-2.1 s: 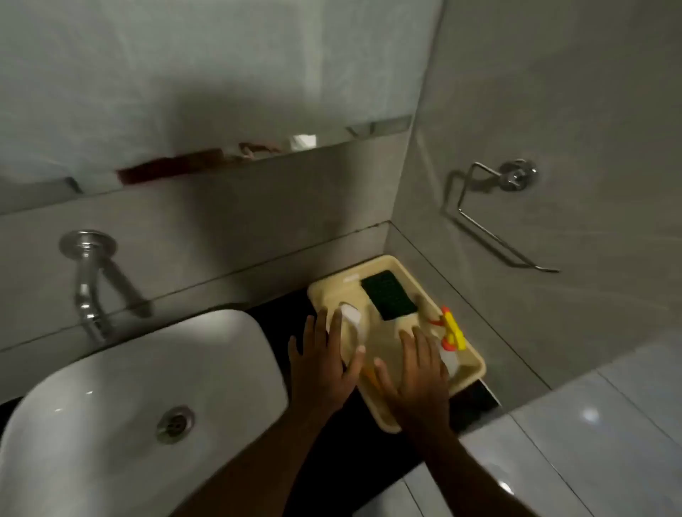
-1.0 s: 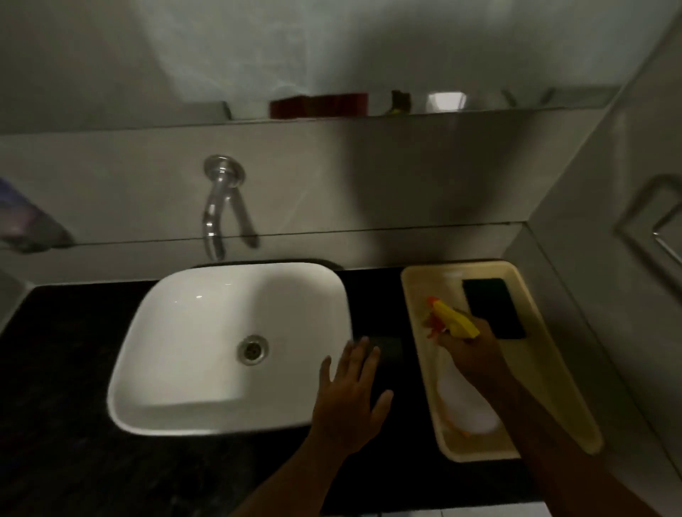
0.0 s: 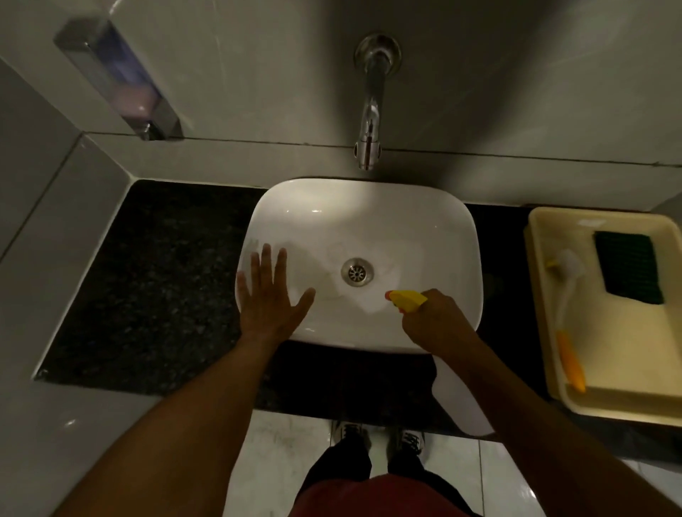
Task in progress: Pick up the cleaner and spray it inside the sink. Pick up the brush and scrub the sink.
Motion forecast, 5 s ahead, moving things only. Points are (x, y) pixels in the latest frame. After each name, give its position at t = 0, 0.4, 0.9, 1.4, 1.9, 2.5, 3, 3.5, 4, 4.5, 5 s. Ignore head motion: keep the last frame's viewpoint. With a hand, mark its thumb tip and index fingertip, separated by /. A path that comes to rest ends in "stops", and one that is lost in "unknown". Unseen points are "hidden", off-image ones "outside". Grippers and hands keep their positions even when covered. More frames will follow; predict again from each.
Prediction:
white spray bottle with yellow and orange trigger: (448, 368) (418, 354) (407, 328) (438, 306) (448, 331) (434, 312) (561, 377) outside outside stops
white scrub brush with orange handle: (564, 318) (564, 318) (564, 318) (564, 318) (564, 318) (564, 318) (564, 318) (564, 318) (564, 318) (564, 313) (534, 254)
left hand: (311, 291)/(277, 250) (300, 281)/(270, 250) (296, 279)/(270, 251) (295, 276)/(270, 252) (295, 277)/(270, 251) (298, 279)/(274, 251) (485, 318)/(459, 278) (626, 365)/(580, 318) (593, 352)/(556, 310) (534, 328)/(506, 281) (444, 300)/(417, 267)
right hand: (405, 308)/(399, 301) (377, 306)/(356, 295) (364, 281)/(370, 285) (395, 258)/(406, 254) (402, 289)/(396, 290) (393, 254)/(399, 251) (558, 344)/(550, 306) outside (633, 395)/(630, 385) (562, 346)/(575, 352) (546, 286)/(536, 296)

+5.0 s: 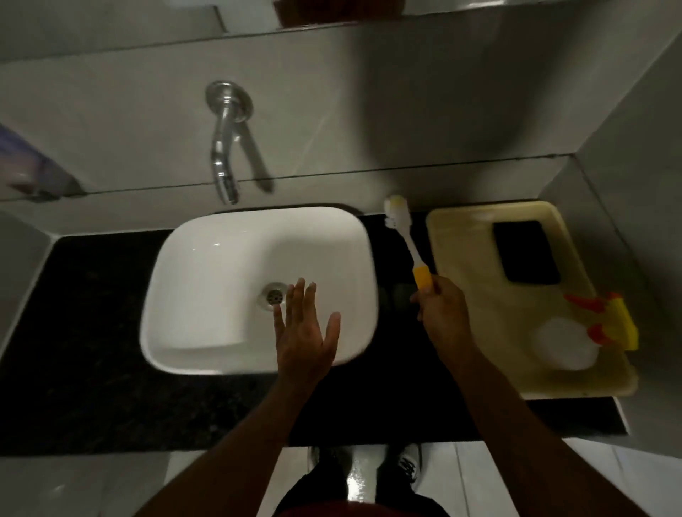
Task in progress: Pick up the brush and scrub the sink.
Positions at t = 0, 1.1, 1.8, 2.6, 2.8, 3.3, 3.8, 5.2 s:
white scrub brush with orange handle: (416, 256) (283, 289) (278, 308) (325, 270) (333, 293) (255, 315) (301, 262) (351, 258)
left hand: (333, 313)/(310, 285) (201, 312)/(148, 309) (197, 303)/(155, 303) (192, 302)/(148, 303) (192, 302)/(146, 302) (171, 305)/(129, 306) (171, 305)/(135, 306) (175, 305)/(142, 308)
right hand: (422, 286)/(414, 296) (289, 297)/(309, 289) (288, 307)/(307, 301) (331, 276)/(353, 275) (339, 292)/(357, 293) (262, 319)/(272, 314) (301, 268)/(319, 271) (363, 267)/(372, 277)

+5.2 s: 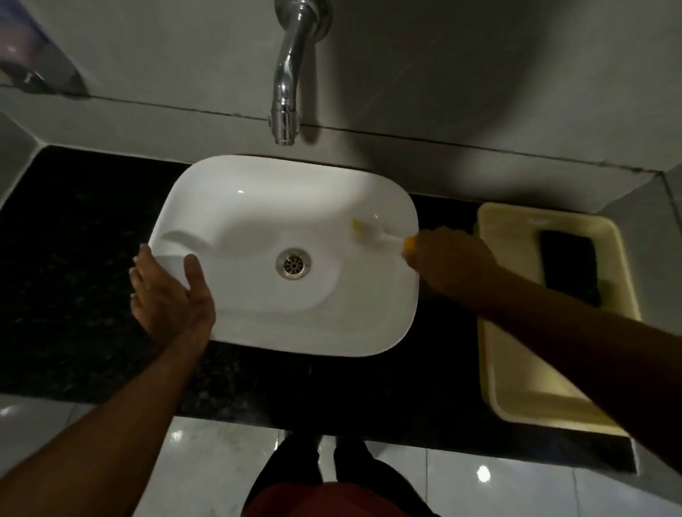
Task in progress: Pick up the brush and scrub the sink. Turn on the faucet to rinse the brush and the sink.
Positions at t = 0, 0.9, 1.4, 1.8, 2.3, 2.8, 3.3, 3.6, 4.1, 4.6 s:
white scrub brush with orange handle: (394, 240) (287, 231) (232, 243) (311, 277) (343, 280) (335, 260) (332, 256) (342, 249) (337, 249) (334, 251)
left hand: (185, 254)/(142, 249) (181, 256)/(146, 250) (175, 258)/(144, 253) (173, 259)/(148, 255) (177, 259)/(151, 255) (338, 77)/(297, 89) (322, 95)/(289, 75) (302, 118)/(290, 51) (288, 117)/(269, 24) (290, 114)/(265, 19)
right hand: (414, 255)/(421, 267) (304, 247)/(314, 251) (239, 262)/(260, 263) (318, 291)/(344, 294) (346, 301)/(367, 324) (350, 270)/(342, 309) (354, 253)/(339, 286) (363, 245)/(349, 279) (357, 241)/(349, 274) (351, 236)/(354, 268)

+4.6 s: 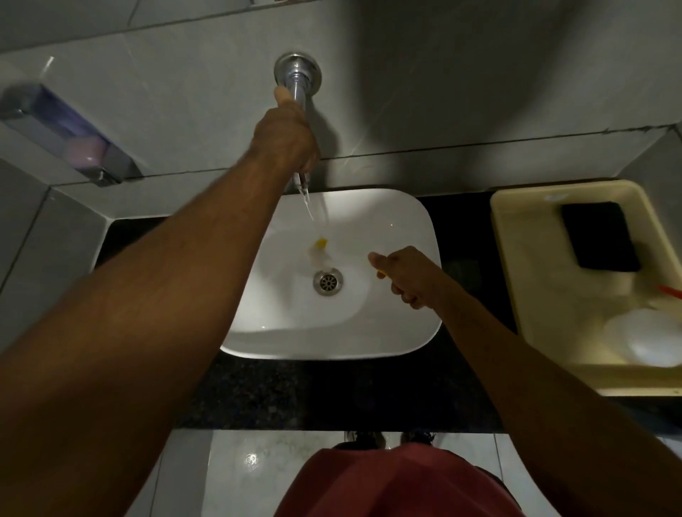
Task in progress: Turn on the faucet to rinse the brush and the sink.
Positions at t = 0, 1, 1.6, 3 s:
white scrub brush with orange handle: (360, 264) (364, 252) (351, 276) (589, 302)
left hand: (302, 162)/(269, 93) (306, 165)/(270, 93) (308, 166)/(276, 95) (550, 305)/(523, 268)
right hand: (372, 249)/(381, 276) (383, 250)/(377, 280) (366, 284)/(369, 307) (592, 324)/(587, 334)

